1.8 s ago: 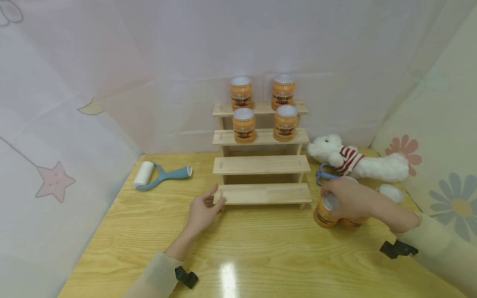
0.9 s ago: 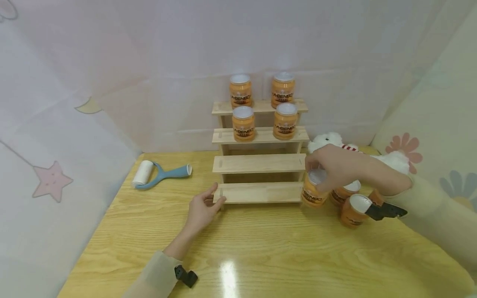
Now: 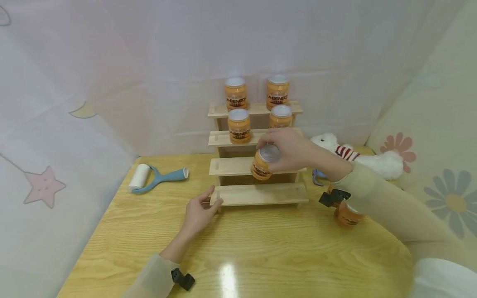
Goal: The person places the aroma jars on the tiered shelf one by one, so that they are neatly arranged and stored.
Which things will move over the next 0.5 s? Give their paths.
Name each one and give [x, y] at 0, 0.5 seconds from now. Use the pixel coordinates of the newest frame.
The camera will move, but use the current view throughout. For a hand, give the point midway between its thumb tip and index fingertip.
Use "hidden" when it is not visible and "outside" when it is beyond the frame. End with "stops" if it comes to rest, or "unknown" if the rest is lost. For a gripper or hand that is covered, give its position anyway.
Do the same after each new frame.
orange aroma jar with silver lid: [265, 163] [250, 158]
right hand: [257, 158] [241, 155]

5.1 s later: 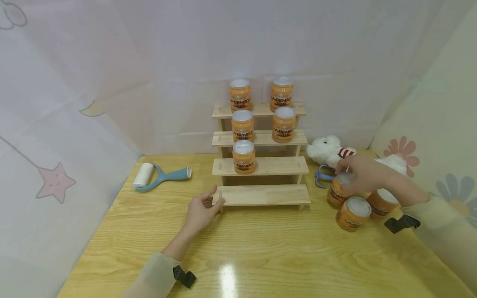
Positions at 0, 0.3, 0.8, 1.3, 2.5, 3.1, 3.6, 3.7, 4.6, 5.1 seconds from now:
orange aroma jar with silver lid: [341, 190] [339, 178] [320, 163] [300, 156] [285, 157] stops
right hand: [333, 182] [330, 170] [312, 155] [293, 149] [273, 150] [276, 149] [303, 146] [308, 149] [339, 191] [345, 210]

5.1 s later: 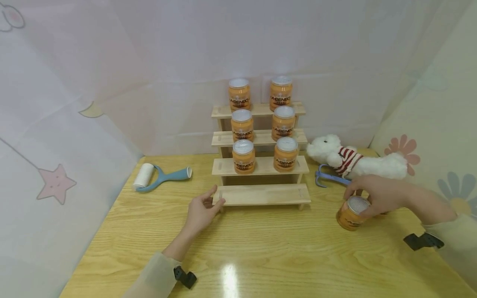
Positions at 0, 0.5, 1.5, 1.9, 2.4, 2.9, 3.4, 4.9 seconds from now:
orange aroma jar with silver lid: [353, 213] [352, 212] [317, 191] [297, 185] [272, 183] [253, 186] [246, 188] [246, 187]
right hand: [345, 209] [345, 209] [312, 185] [292, 181] [266, 179] [246, 181] [234, 184] [340, 152]

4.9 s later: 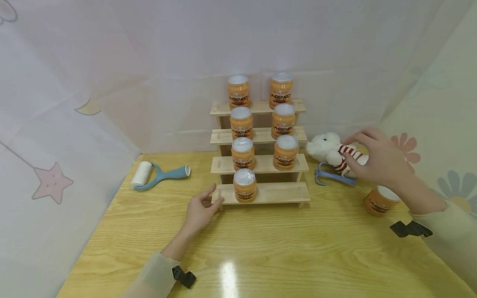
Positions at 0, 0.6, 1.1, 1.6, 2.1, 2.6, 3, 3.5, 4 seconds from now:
orange aroma jar with silver lid: [382, 199] [382, 199] [382, 199] [382, 199] [378, 200] [366, 200] [339, 186] [309, 183] [295, 182]
right hand: [340, 151] [359, 157] [367, 168] [367, 180] [369, 192] [365, 191] [341, 180] [308, 179] [289, 178]

